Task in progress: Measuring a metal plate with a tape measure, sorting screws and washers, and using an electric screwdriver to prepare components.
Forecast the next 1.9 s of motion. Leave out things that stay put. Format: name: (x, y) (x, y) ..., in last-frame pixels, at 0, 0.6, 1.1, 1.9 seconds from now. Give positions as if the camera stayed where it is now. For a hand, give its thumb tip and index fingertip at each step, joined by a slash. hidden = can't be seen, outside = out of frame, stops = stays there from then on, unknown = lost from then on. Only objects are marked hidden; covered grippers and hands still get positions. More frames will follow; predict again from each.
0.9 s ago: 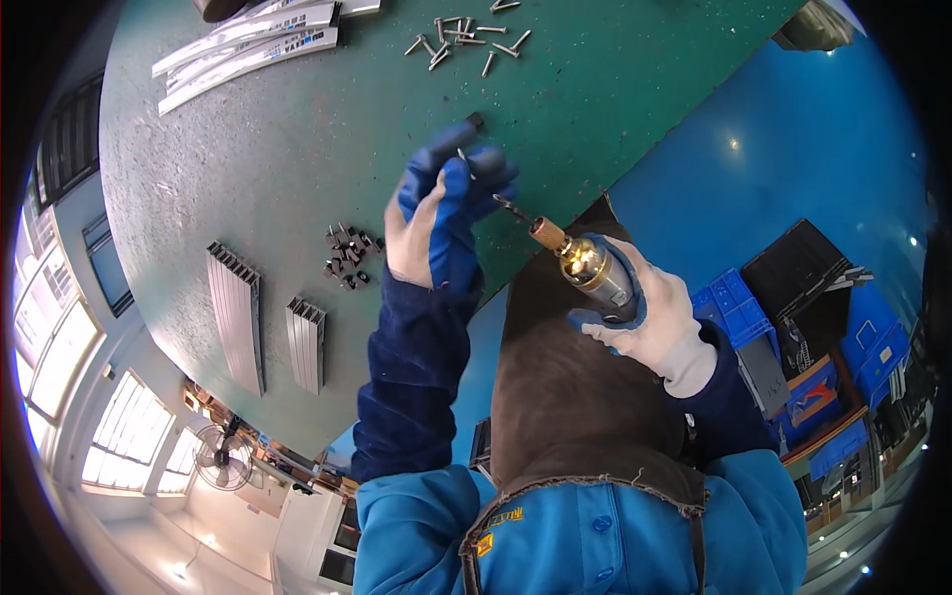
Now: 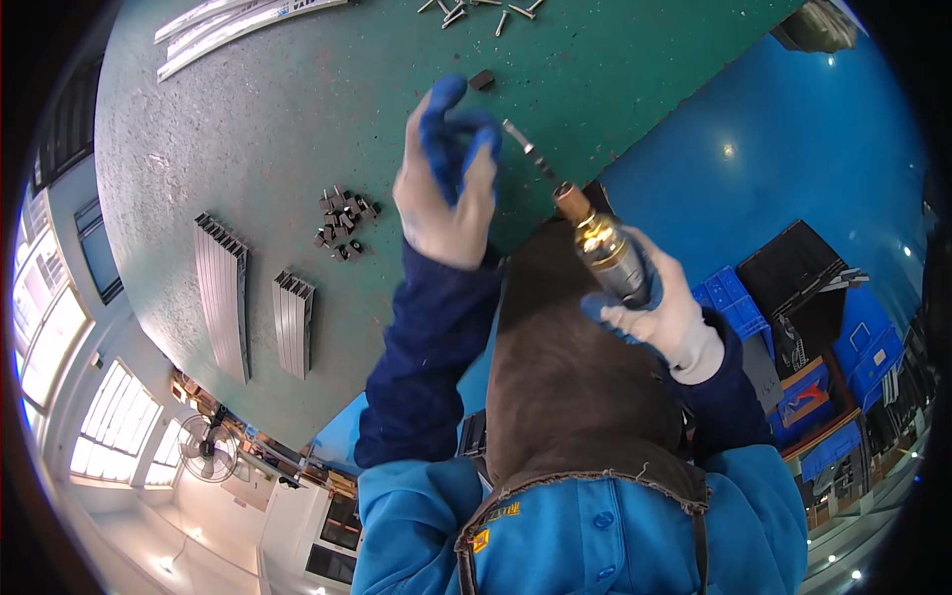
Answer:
gold and silver electric screwdriver: (607, 253) (595, 264) (578, 271) (573, 268)
long silver screw: (515, 134) (476, 195) hidden hidden
small black plastic block: (482, 80) (448, 188) hidden hidden
left hand: (488, 138)/(464, 97) (451, 213)/(439, 165) (447, 248)/(450, 214) (440, 246)/(450, 217)

